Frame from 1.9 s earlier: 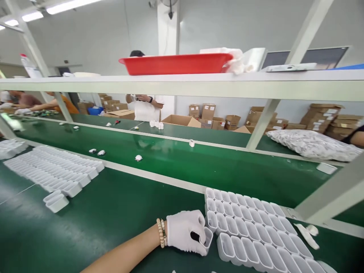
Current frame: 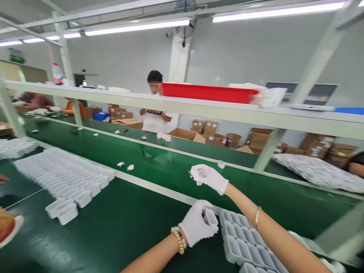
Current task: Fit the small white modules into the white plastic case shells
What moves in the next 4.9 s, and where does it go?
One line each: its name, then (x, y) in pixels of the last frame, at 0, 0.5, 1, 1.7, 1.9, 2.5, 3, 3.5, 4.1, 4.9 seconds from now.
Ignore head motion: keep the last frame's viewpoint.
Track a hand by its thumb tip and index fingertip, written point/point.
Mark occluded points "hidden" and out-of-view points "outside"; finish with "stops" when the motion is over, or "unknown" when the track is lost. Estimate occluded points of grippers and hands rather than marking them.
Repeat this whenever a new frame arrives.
white plastic case shell: (210, 218) hidden (324, 242) (328, 246) (335, 249) outside outside outside (286, 204) (349, 225)
small white module: (195, 174) (300, 232) (305, 241) (293, 242) (286, 242) (289, 241) (297, 243) (271, 238) hidden hidden
white plastic case shell: (233, 249) (233, 249) (233, 249) (233, 249) hidden hidden hidden hidden (225, 246) (216, 212)
small white module: (130, 168) (130, 168) (130, 168) (130, 168) (130, 168) (130, 168) (130, 168) (130, 168) (130, 168) (204, 186)
left hand: (217, 234)/(213, 208) (224, 221)/(234, 199) (227, 227)/(251, 215) (223, 227)/(248, 227) (225, 232)/(251, 223) (234, 234)/(247, 223) (230, 241)/(243, 231) (231, 241)/(234, 225) (219, 263)/(224, 250) (210, 221)/(218, 208)
right hand: (191, 179)/(192, 175) (254, 230)/(244, 212) (253, 239)/(245, 231) (243, 247)/(260, 260) (239, 249)/(256, 258) (234, 251)/(243, 249) (249, 240)/(261, 259) (228, 246)/(225, 234) (229, 194)/(231, 194) (195, 183)/(196, 185)

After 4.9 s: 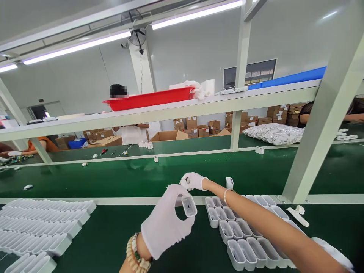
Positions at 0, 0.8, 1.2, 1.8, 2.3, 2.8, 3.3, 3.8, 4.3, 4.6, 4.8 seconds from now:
white plastic case shell: (189, 206) (207, 215) (204, 217) (205, 216) (208, 215) (210, 192) (227, 188) (249, 183) (278, 176) stops
small white module: (184, 183) (245, 212) (238, 213) (239, 213) (237, 212) hidden hidden hidden hidden hidden hidden
white plastic case shell: (213, 217) (213, 217) (213, 217) (213, 217) (213, 217) (213, 217) (211, 216) (202, 207) (202, 214) stops
small white module: (136, 187) (136, 187) (136, 187) (136, 187) (136, 187) (136, 187) (136, 187) (179, 202) (215, 214) (213, 217) (214, 220)
left hand: (187, 216)/(190, 201) (191, 218)/(208, 208) (189, 221)/(209, 213) (191, 221)/(207, 212) (195, 223)/(206, 207) (202, 212)/(197, 187) (209, 233)/(213, 225) (202, 216)/(204, 209) (193, 220)/(203, 203) (193, 222)/(202, 201) (191, 224)/(203, 205)
right hand: (179, 182)/(181, 183) (221, 228)/(222, 231) (224, 232)/(231, 234) (222, 232)/(232, 238) (210, 230)/(207, 221) (204, 187)/(213, 198) (229, 179)/(231, 175) unknown

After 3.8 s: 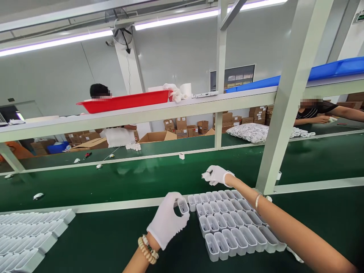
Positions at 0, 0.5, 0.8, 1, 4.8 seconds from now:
white plastic case shell: (217, 179) (237, 172) (237, 172) (237, 172) hidden
white plastic case shell: (183, 206) (176, 213) (175, 214) (176, 215) (234, 181)
small white module: (179, 196) (193, 208) (192, 211) (192, 213) hidden
white plastic case shell: (192, 202) hidden hidden hidden (179, 214)
left hand: (184, 214)/(185, 208) (171, 219)/(180, 201) (170, 221)/(178, 200) (168, 223)/(179, 204) (181, 222)/(181, 219)

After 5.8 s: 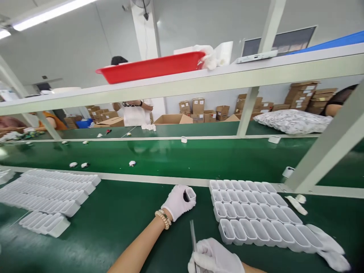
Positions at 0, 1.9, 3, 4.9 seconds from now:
white plastic case shell: (190, 194) (209, 195) (190, 196) hidden
small white module: (132, 163) (151, 165) hidden hidden
thin metal tool: (193, 237) hidden hidden (218, 272)
left hand: (192, 202)/(192, 199) (208, 206)/(205, 201) (184, 201)/(197, 185) (230, 253)/(225, 244)
right hand: (190, 257)/outside (160, 168)/(159, 166) (210, 209)/(211, 208) unknown

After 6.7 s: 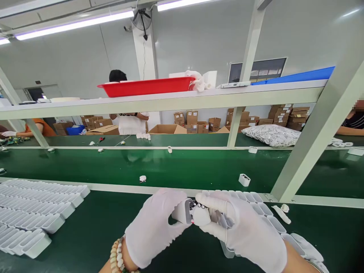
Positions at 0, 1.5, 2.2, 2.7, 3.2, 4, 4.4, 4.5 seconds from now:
white plastic case shell: (182, 212) (201, 206) (215, 186) (221, 178) stops
small white module: (200, 215) (190, 205) hidden hidden hidden hidden hidden hidden
white plastic case shell: hidden hidden (209, 222) (188, 211) (169, 192) (174, 204) (173, 207) (174, 208)
small white module: (143, 178) (143, 178) (143, 178) (182, 179) (185, 178) (196, 201) (194, 208) (195, 207)
left hand: (183, 219)/(188, 203) (178, 211)/(184, 198) (209, 241)/(211, 233) (188, 218)/(189, 218) (167, 200)/(172, 182) (169, 207)/(186, 198) (168, 209)/(181, 195) (170, 209)/(182, 195)
right hand: (202, 220)/(190, 209) (185, 225)/(187, 223) unknown

